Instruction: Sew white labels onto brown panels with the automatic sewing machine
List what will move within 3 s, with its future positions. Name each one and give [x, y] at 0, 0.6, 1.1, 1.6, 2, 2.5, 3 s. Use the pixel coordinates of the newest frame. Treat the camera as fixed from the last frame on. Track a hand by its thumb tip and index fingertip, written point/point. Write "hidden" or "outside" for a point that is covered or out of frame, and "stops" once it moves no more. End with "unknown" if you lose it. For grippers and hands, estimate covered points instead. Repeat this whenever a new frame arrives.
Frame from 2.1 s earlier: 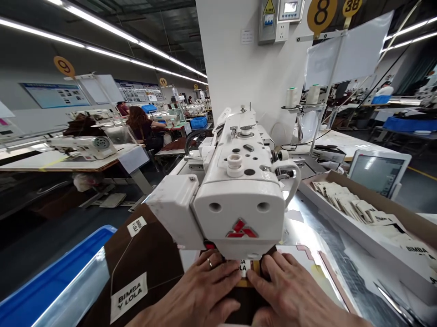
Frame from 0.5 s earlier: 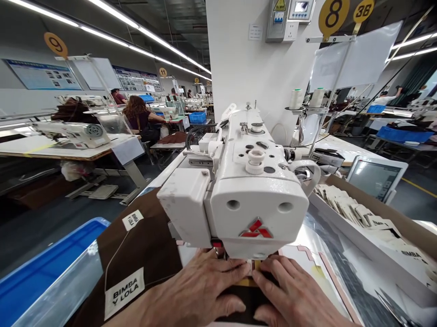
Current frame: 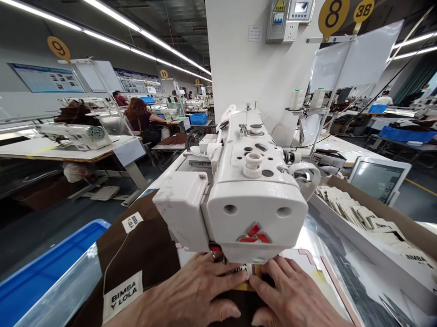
brown fabric panel: [246, 304] [263, 300] [264, 301] [258, 284] [255, 280] [252, 280] [261, 298]
white BIMBA Y LOLA label: [240, 269] [243, 269] [249, 269] [256, 271] [262, 273] [271, 277] [271, 277]
left hand: [234, 315]/[252, 280] [232, 315]/[252, 276] [228, 315]/[251, 278] [233, 295]/[244, 268] [238, 300]/[245, 259] [230, 307]/[241, 260] outside/[235, 300]
right hand: [245, 311]/[250, 280] [312, 308]/[300, 278] [314, 296]/[303, 270] [314, 294]/[304, 269] [315, 298]/[307, 274] [317, 296]/[309, 278] outside/[300, 304]

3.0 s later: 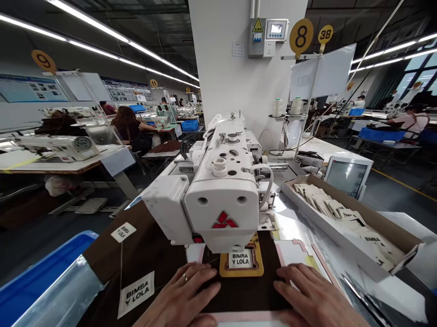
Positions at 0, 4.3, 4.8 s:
brown fabric panel: [242, 286] [116, 276] [116, 276]

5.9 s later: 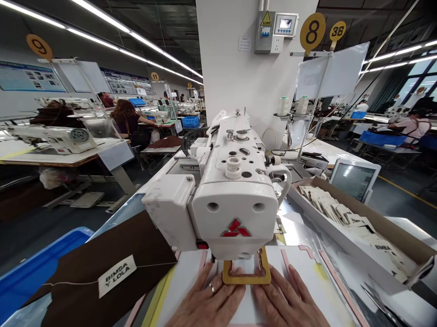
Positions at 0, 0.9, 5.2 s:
left hand: [238, 324]/[250, 286] outside/[246, 279] [214, 297]/[202, 309]
right hand: outside/[252, 287] [253, 323]/[245, 294] [280, 295]/[296, 313]

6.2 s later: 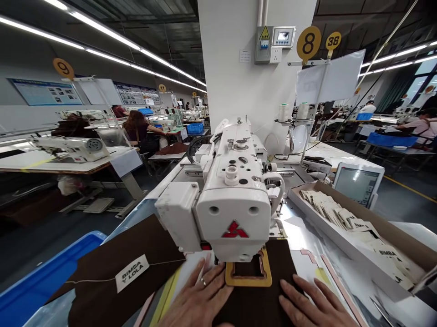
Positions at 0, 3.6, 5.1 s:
brown fabric panel: [256, 292] [253, 283] hidden

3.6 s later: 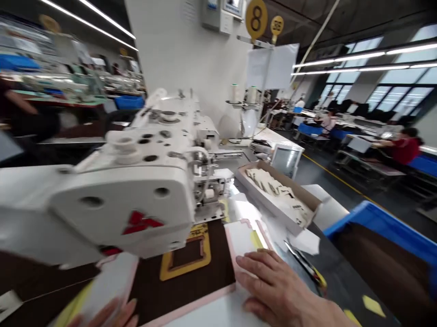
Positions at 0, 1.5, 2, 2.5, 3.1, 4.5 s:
white BIMBA Y LOLA label: hidden hidden hidden [274, 245] [199, 302] [194, 259]

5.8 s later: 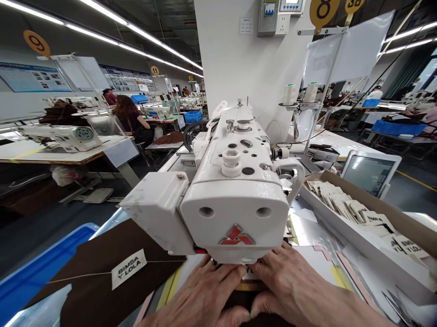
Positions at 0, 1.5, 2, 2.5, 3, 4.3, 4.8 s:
brown fabric panel: [246, 295] [247, 304] [246, 307] stops
left hand: [236, 316]/[252, 277] [234, 311]/[249, 280] [227, 303]/[245, 275] [244, 308]/[250, 282] [238, 325]/[245, 310] [237, 322]/[252, 280] [227, 325]/[247, 277]
right hand: [244, 306]/[247, 272] [250, 323]/[241, 273] [251, 320]/[243, 272] [250, 321]/[243, 273] [246, 317]/[243, 275] [251, 321]/[245, 273] [251, 321]/[245, 273]

